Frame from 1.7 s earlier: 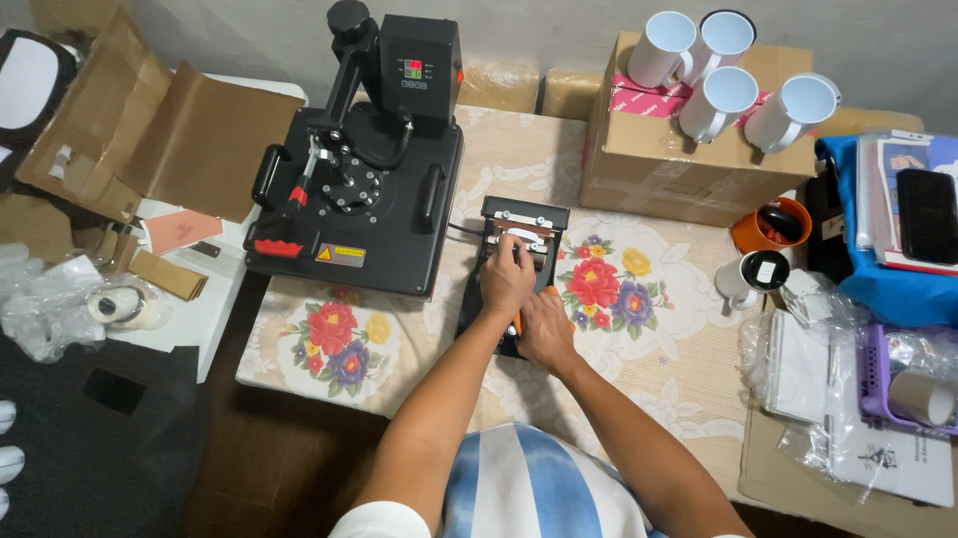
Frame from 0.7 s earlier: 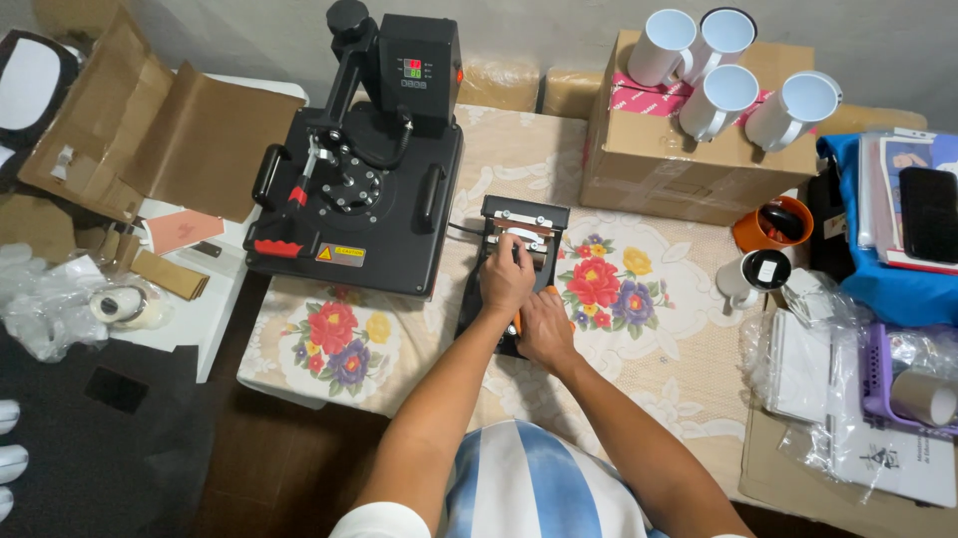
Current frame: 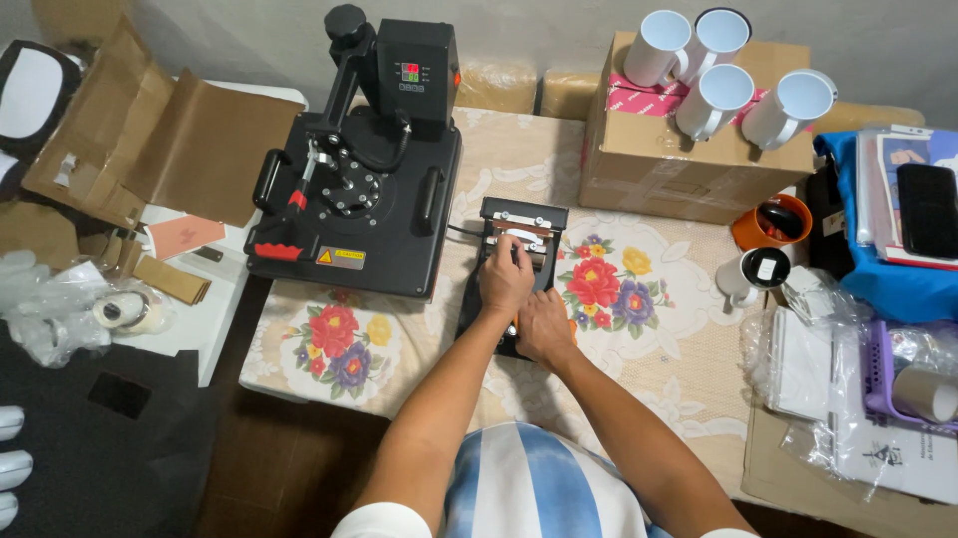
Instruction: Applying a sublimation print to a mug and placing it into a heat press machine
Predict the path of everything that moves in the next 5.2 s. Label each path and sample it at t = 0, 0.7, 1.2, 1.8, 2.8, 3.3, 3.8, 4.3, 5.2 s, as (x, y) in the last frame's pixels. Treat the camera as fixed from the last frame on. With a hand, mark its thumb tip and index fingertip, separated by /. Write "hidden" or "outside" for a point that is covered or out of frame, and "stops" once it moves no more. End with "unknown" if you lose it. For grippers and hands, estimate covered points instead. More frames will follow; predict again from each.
orange cloth: (518, 321) (519, 321) (519, 321) (520, 321) (531, 307) stops
left hand: (521, 246)/(518, 246) (522, 246)/(518, 246) (522, 246)/(518, 246) (522, 246)/(519, 245) (519, 247)/(517, 245) (519, 245)/(517, 244) (518, 226)/(518, 260) (510, 233)/(519, 257) (511, 232)/(516, 255)

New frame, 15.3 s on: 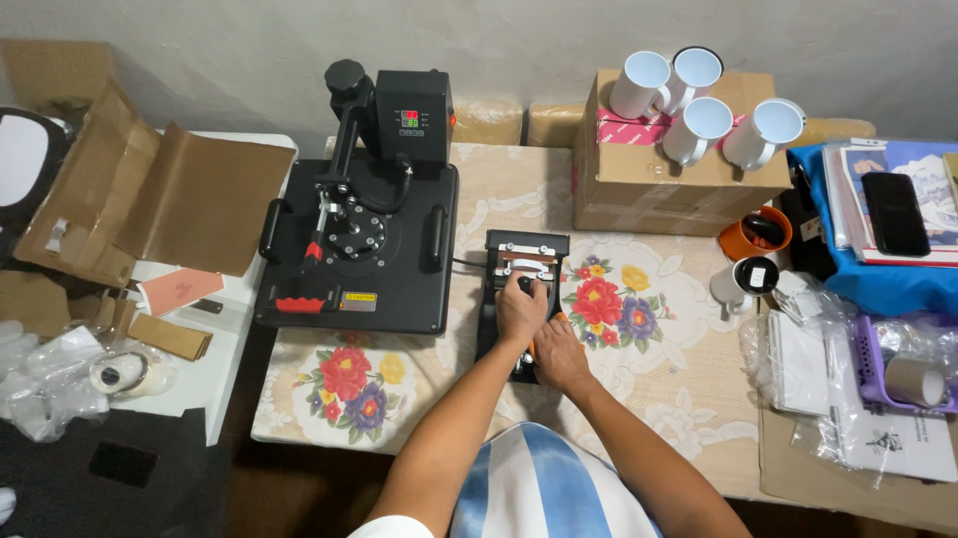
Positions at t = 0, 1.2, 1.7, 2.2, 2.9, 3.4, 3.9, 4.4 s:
orange cloth: (546, 330) (547, 331) (556, 334) (561, 326) (556, 333) (629, 268) (557, 278) (535, 285)
black mug press lever handle: (524, 285) (526, 285) (520, 288) (522, 342) (524, 411) stops
left hand: (533, 280)/(528, 292) (536, 271)/(530, 286) (535, 275)/(544, 289) (545, 327)/(543, 349) (539, 471)/(530, 456) (547, 455)/(538, 436) (544, 443)/(537, 449) (537, 435)/(532, 436)
right hand: (533, 354)/(535, 341) (532, 352)/(535, 339) (534, 351)/(536, 335) (532, 348)/(536, 336) (561, 355)/(559, 346) (622, 279)/(631, 286) (526, 269)/(539, 267) (541, 282)/(538, 258)

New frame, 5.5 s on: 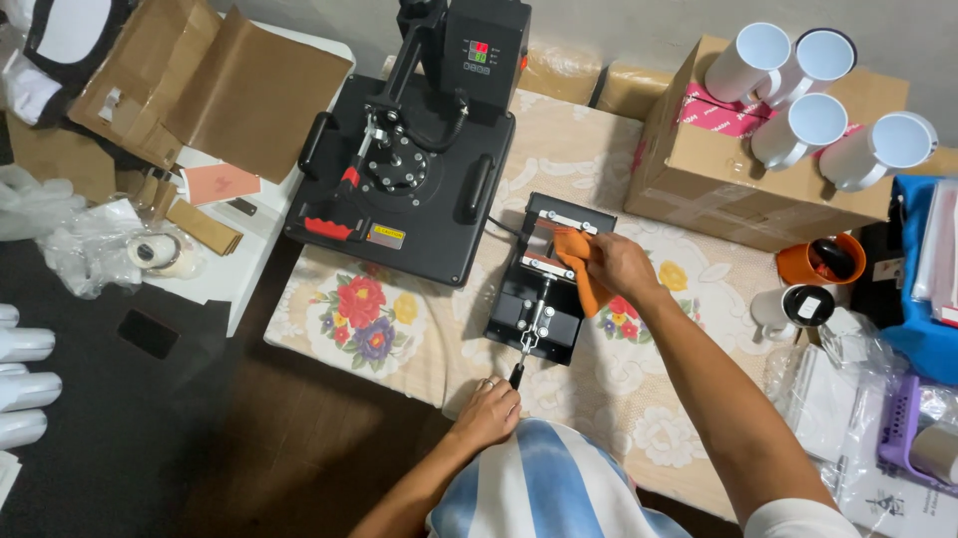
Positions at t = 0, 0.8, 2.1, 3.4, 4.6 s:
white mug: (560, 244) (569, 252) (591, 263) (622, 361) (185, 415)
orange cloth: (578, 263) (592, 277) (608, 292) (638, 388) (215, 428)
curled brown wrap sheet: hidden hidden (575, 260) (612, 336) (170, 425)
left hand: (519, 403)/(514, 404) (517, 403)/(514, 405) (522, 406)/(515, 407) (540, 428)/(534, 432) (264, 525)/(262, 528)
right hand: (597, 260)/(600, 261) (605, 275)/(608, 264) (610, 303)/(617, 276) (627, 385)/(642, 375) (227, 422)/(203, 395)

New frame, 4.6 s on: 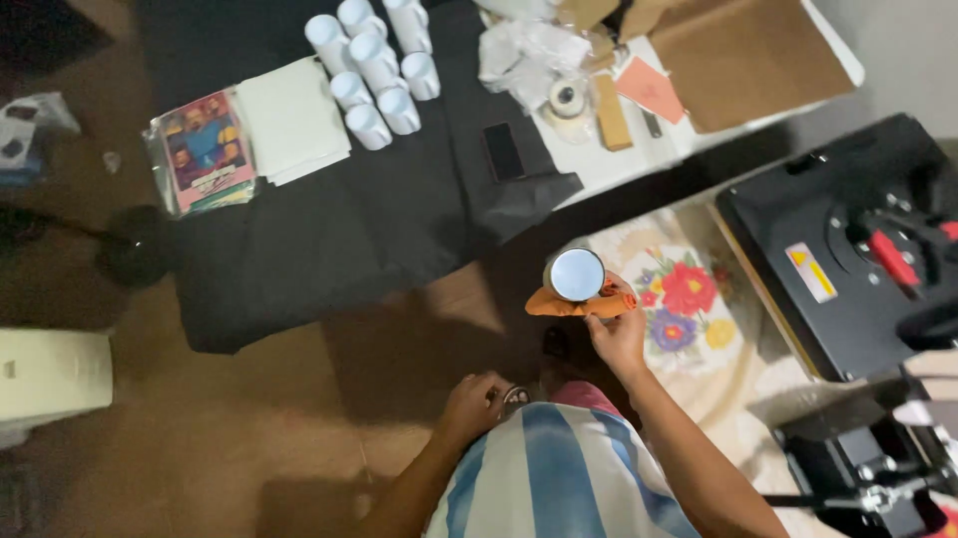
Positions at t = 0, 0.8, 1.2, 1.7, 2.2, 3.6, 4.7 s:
white mug: (575, 276) (454, 132) (446, 110) (445, 105) (457, 89) (453, 64) (453, 64)
orange cloth: (578, 305) (470, 142) (462, 125) (462, 138) (462, 126) (459, 103) (562, 217)
curled brown wrap sheet: (549, 269) (434, 131) (430, 111) (428, 91) (430, 76) (431, 158) (439, 183)
left hand: (506, 392)/(504, 393) (441, 143)/(426, 137) (428, 109)/(430, 114) (424, 98)/(427, 106) (421, 90)/(426, 96) (411, 164)/(414, 170) (417, 192)/(419, 195)
right hand: (585, 308)/(602, 277) (472, 142)/(473, 126) (466, 125)/(469, 109) (463, 137)/(473, 118) (463, 120)/(466, 108) (463, 97)/(470, 85) (573, 214)/(580, 202)

